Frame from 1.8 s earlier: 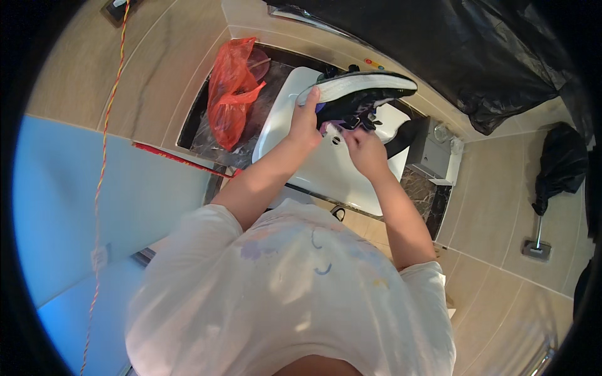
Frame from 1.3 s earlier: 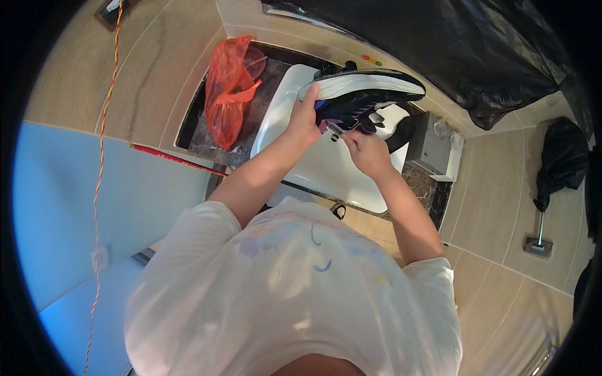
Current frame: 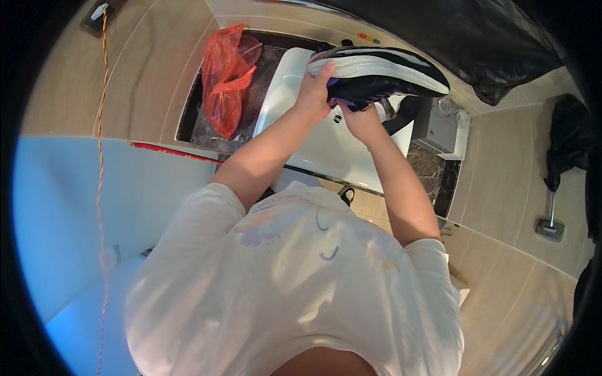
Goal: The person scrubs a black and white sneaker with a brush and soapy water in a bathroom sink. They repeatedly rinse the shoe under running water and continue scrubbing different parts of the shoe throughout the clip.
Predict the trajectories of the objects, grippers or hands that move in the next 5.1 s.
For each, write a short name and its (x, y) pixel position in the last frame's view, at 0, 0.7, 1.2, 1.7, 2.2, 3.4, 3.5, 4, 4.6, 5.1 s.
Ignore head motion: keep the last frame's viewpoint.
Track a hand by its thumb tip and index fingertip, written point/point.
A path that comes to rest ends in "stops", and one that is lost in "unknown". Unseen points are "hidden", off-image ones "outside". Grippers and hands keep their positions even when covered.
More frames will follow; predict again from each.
black and white sneaker: (373, 77) (372, 77) (372, 77) (378, 76) (379, 75) (383, 78) (380, 78) (381, 77) (365, 66) (365, 57)
gray scrub brush: hidden hidden hidden hidden hidden hidden (346, 103) (361, 115) (377, 130) (385, 132)
left hand: (328, 64)/(334, 58) (326, 61)/(327, 58) (326, 61)/(324, 55) (328, 62)/(329, 55) (331, 62)/(331, 52) (330, 58)/(340, 57) (330, 60)/(335, 56) (333, 59)/(334, 53) (310, 59)/(337, 62) (319, 65)/(352, 74)
right hand: (337, 100)/(337, 92) (340, 108)/(345, 108) (338, 101)/(338, 98) (340, 100)/(341, 98) (338, 96)/(338, 90) (345, 104)/(346, 103) (348, 112)/(351, 111) (343, 108)/(341, 103) (375, 125)/(381, 110) (384, 126)/(382, 119)

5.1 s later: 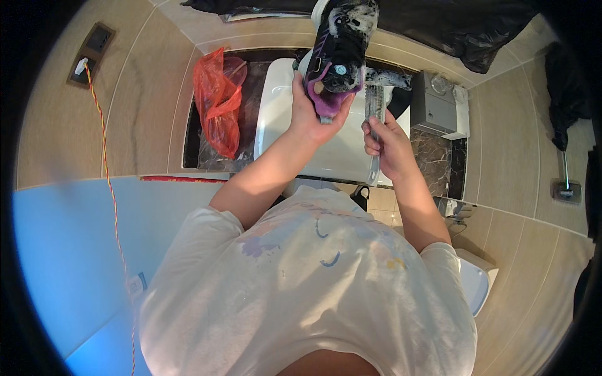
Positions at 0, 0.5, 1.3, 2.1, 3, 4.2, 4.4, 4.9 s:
black and white sneaker: (340, 55) (360, 67) (303, 73) (343, 84) (360, 92) (352, 69) (369, 84) (366, 91)
gray scrub brush: (374, 124) (373, 139) (352, 118) hidden (346, 126) (333, 109) (347, 123) (355, 135)
left hand: (297, 73)/(332, 74) (312, 85)/(350, 91) (291, 79)/(303, 69) (284, 76)/(309, 64) (318, 89)/(301, 37) (305, 68)/(286, 28) (319, 77)/(301, 33) (335, 90)/(309, 46)
right hand: (371, 119)/(369, 112) (355, 106)/(367, 91) (352, 116)/(349, 98) (334, 115)/(329, 103) (349, 118)/(350, 114) (346, 114)/(347, 104) (342, 98)/(342, 81) (348, 115)/(345, 105)

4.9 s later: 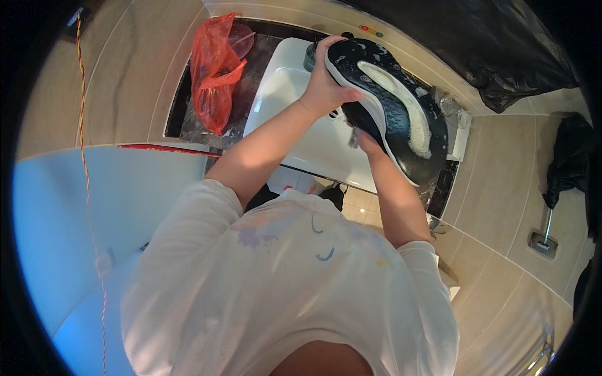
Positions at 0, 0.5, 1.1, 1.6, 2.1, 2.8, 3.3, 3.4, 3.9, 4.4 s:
black and white sneaker: (388, 105) (387, 104) (382, 101) (361, 76) (361, 83) (347, 95) (342, 106) (336, 103) (318, 87) (334, 85)
gray scrub brush: (355, 138) (347, 129) (344, 123) (382, 142) (391, 111) (381, 112) (380, 112) (372, 113) (374, 121) (333, 136)
left hand: (359, 97)/(338, 37) (366, 109)/(347, 45) (355, 85)/(333, 51) (323, 71)/(360, 88) (331, 90)/(362, 99) (306, 108)/(320, 131) (319, 109)/(320, 117) (328, 116)/(326, 119) (301, 98)/(311, 98) (327, 113)/(307, 85)
right hand: (353, 116)/(352, 105) (353, 130)/(349, 141) (345, 127)/(344, 122) (373, 145)/(387, 126) (367, 112)/(381, 91) (363, 101)/(366, 109) (359, 106)/(361, 107) (352, 108)/(355, 106) (365, 119)/(375, 102) (335, 122)/(330, 121)

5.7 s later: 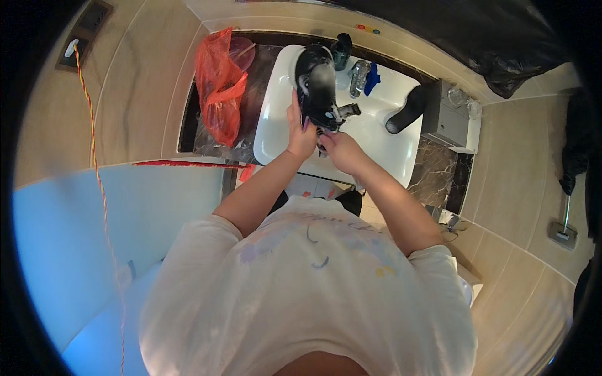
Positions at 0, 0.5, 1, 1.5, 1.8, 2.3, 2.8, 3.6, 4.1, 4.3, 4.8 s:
black and white sneaker: (318, 92) (309, 98) (310, 103) (321, 108) (327, 115) (322, 105) (339, 131) (345, 140) stops
gray scrub brush: (324, 138) (323, 150) (316, 173) (329, 171) (336, 151) (354, 123) (363, 134) (359, 155) (362, 143) hidden hidden
left hand: (313, 119)/(294, 91) (304, 122)/(286, 99) (308, 124)/(295, 103) (319, 127)/(304, 108) (321, 130)/(309, 115) (328, 133)/(321, 109) (334, 147)/(330, 125) (329, 147)/(352, 124) stops
right hand: (321, 139)/(319, 142) (310, 140)/(307, 142) (300, 138)/(299, 138) (316, 132)/(314, 137) (330, 145)/(328, 144) (355, 129)/(345, 122) (365, 145)/(355, 130) (359, 161)/(357, 158) (364, 149)/(362, 141) (351, 154)/(351, 149) (351, 159)/(349, 153)

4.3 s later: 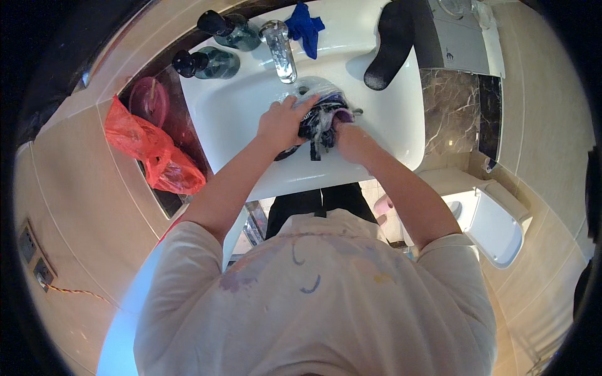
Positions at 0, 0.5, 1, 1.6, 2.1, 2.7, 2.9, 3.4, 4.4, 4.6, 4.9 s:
gray scrub brush: hidden hidden hidden hidden (350, 152) (342, 129) (346, 142) (348, 150) (351, 166) (353, 117) (355, 131)
left hand: (300, 139)/(318, 95) (301, 141)/(320, 96) (302, 137)/(319, 94) (301, 133)/(320, 94) (301, 136)/(316, 90) (301, 136)/(321, 92) (301, 135)/(322, 92) (307, 135)/(320, 91) (306, 133)/(319, 88) (307, 134)/(318, 88) (311, 132)/(324, 92)
right hand: (337, 132)/(335, 121) (338, 139)/(335, 129) (336, 135)/(334, 123) (342, 138)/(337, 120) (331, 133)/(333, 118) (342, 142)/(337, 121) (344, 151)/(334, 128) (347, 124)/(348, 117) (332, 147)/(329, 134) (351, 136)/(343, 116) (344, 124)/(348, 116)

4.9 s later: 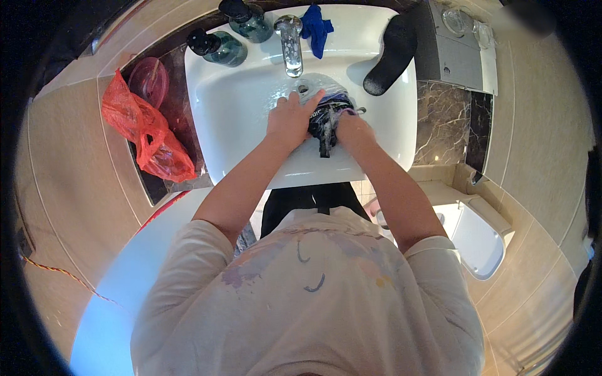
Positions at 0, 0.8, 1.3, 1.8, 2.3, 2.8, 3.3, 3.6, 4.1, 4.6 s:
black and white sneaker: (322, 116) (320, 112) (319, 113) (318, 117) (318, 117) (300, 98) (289, 98) (276, 108) (268, 120) (290, 112)
gray scrub brush: (349, 135) (350, 167) (342, 169) (346, 165) (353, 163) (365, 133) (350, 100) (341, 139) (313, 172) (339, 155)
left hand: (307, 131)/(325, 93) (302, 130)/(320, 90) (302, 128)/(320, 90) (301, 126)/(321, 94) (303, 128)/(322, 92) (296, 118)/(278, 87) (319, 108)/(317, 118) (284, 121)/(285, 131) (265, 141)/(256, 141) (289, 127)/(281, 117)
right hand: (339, 127)/(343, 120) (322, 146)/(324, 131) (320, 149)/(324, 138) (324, 144)/(323, 129) (330, 139)/(328, 134) (354, 143)/(345, 123) (329, 93)/(338, 85) (321, 125)/(326, 133) (284, 150)/(288, 160) (336, 168)/(325, 132)

